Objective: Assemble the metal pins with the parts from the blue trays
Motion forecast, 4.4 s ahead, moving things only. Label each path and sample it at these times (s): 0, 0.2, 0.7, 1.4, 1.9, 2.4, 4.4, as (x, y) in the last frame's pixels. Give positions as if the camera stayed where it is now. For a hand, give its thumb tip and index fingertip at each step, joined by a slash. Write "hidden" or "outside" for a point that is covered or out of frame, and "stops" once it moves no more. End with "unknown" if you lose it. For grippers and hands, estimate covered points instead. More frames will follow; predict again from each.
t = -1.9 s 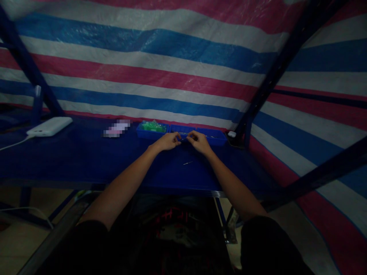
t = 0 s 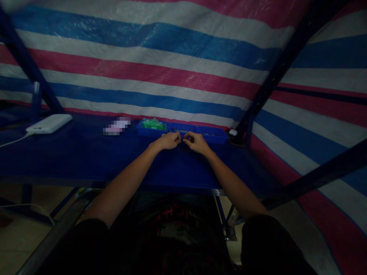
blue plastic tray: (212, 135) (212, 135) (212, 135) (212, 135) (214, 136) (214, 134) (201, 130)
left hand: (179, 142)/(180, 142) (179, 140)/(179, 140) (181, 136)/(181, 138) (187, 148)/(187, 145) (189, 141)/(187, 130) (186, 132)/(181, 132) (188, 135)/(191, 133)
right hand: (183, 140)/(183, 140) (183, 141)/(183, 141) (187, 135)/(187, 136) (205, 129)/(207, 132) (198, 130)/(200, 136) (215, 132)/(218, 135) (205, 128)/(204, 122)

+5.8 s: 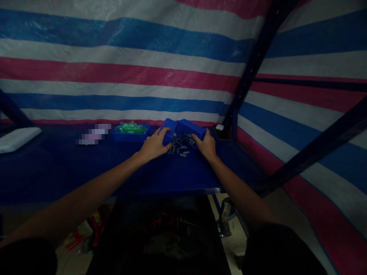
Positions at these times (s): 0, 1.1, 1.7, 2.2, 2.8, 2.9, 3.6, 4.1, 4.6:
blue plastic tray: (131, 134) (131, 134) (131, 134) (131, 134) (131, 134) (131, 134) (132, 132) (130, 131) (151, 128)
blue plastic tray: (168, 131) (144, 122) (164, 117) (167, 125) (166, 124) (167, 121) stops
blue plastic tray: (192, 130) (183, 128) (186, 131) (191, 130) (195, 129) (196, 130) (191, 121) stops
bunch of green plastic packets: (131, 128) (131, 128) (131, 128) (131, 128) (131, 128) (131, 128) (132, 131) (130, 131) (164, 131)
left hand: (171, 144)/(171, 131) (135, 122)/(120, 115) (157, 110)/(153, 110) (161, 113)/(156, 110) (169, 129)/(174, 126) (166, 126)/(170, 121) (121, 135)/(120, 119) (123, 135)/(112, 117) (146, 133)/(160, 115)
right hand: (193, 135)/(205, 129) (192, 133)/(193, 124) (195, 137)/(197, 128) unknown

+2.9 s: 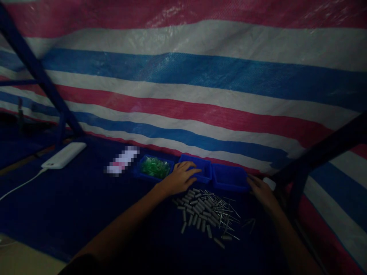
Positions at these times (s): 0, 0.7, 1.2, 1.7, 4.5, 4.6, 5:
blue plastic tray: (154, 169) (155, 168) (151, 175) (174, 190) hidden (151, 155) (158, 158)
blue plastic tray: (196, 169) (189, 164) stops
bunch of green plastic packets: (155, 167) (155, 166) (152, 174) (189, 197) (172, 211) stops
left hand: (193, 179)/(200, 171) (143, 176)/(146, 153) (142, 185)/(137, 158) (167, 208)/(190, 188) unknown
right hand: (246, 178)/(244, 174) (223, 208)/(223, 198) (221, 209)/(220, 199) (189, 210)/(196, 185) (155, 186)/(165, 171) (155, 190)/(164, 175) (159, 211)/(165, 193)

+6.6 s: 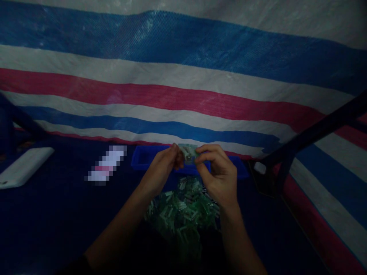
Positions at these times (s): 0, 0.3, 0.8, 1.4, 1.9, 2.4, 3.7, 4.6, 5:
small green plastic packet: (188, 153) (196, 152) (196, 152) (192, 151) (181, 154) (147, 157) hidden hidden hidden
small green plastic packet: hidden hidden hidden hidden hidden hidden (181, 157) (178, 156) (175, 153)
left hand: (179, 146)/(187, 159) (187, 158)/(191, 151) (187, 157)/(193, 156) (181, 155)/(186, 153) (177, 150)/(179, 158) (154, 145)/(146, 141) (179, 157)/(180, 157) (174, 147)/(175, 158) (173, 150)/(171, 153)
right hand: (200, 160)/(196, 163) (203, 157)/(197, 152) (199, 157)/(191, 148) (194, 154)/(190, 155) (192, 160)/(181, 149) (176, 175)/(174, 162) (183, 160)/(182, 153) (189, 162)/(179, 161) (185, 164)/(177, 159)

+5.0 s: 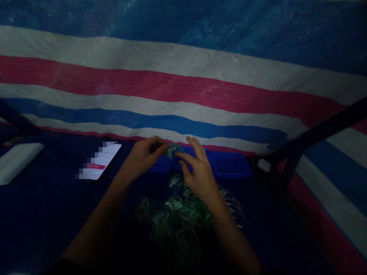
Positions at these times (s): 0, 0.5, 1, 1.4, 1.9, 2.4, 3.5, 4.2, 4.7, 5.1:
small green plastic packet: (173, 150) (159, 159) stops
small green plastic packet: (144, 209) (144, 209) (144, 209) (148, 210) (149, 203) (166, 207) (154, 208) (152, 214) (156, 213) (157, 209)
left hand: (169, 147)/(167, 150) (165, 169)/(167, 153) (140, 210)/(145, 190) (137, 207)/(140, 196) (144, 195)/(145, 199) (163, 205)/(166, 214) (150, 210)/(154, 207) (137, 209)/(154, 212) (143, 222)/(150, 213) (145, 213)/(154, 211)
right hand: (184, 162)/(174, 156) (181, 164)/(180, 151) (192, 195)/(186, 190) (160, 220)/(154, 217) (153, 224)/(147, 223) (173, 208)/(166, 196) (161, 229)/(150, 210) (162, 219)/(153, 209) (165, 215)/(158, 216) (166, 215)/(159, 204)

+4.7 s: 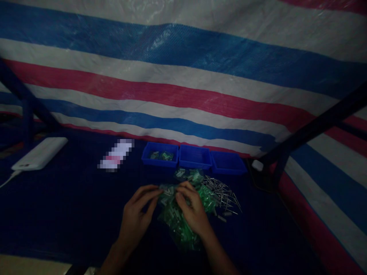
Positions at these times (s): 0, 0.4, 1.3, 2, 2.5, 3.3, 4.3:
small green plastic packet: (167, 194) (167, 193) (184, 181) (178, 181) (171, 151) (165, 154) (165, 154)
small green plastic packet: hidden hidden hidden hidden hidden (172, 200) (168, 191)
left hand: (158, 198)/(163, 193) (160, 191)/(165, 193) (173, 187)/(176, 181) (168, 187)/(175, 185) (169, 203)/(166, 185) (167, 199)/(171, 192) (155, 185)/(162, 190)
right hand: (176, 193)/(170, 194) (176, 194)/(170, 187) (192, 186)/(194, 178) (181, 186)/(178, 189) (180, 161)/(180, 149) (182, 190)/(177, 188) (181, 197)/(171, 190)

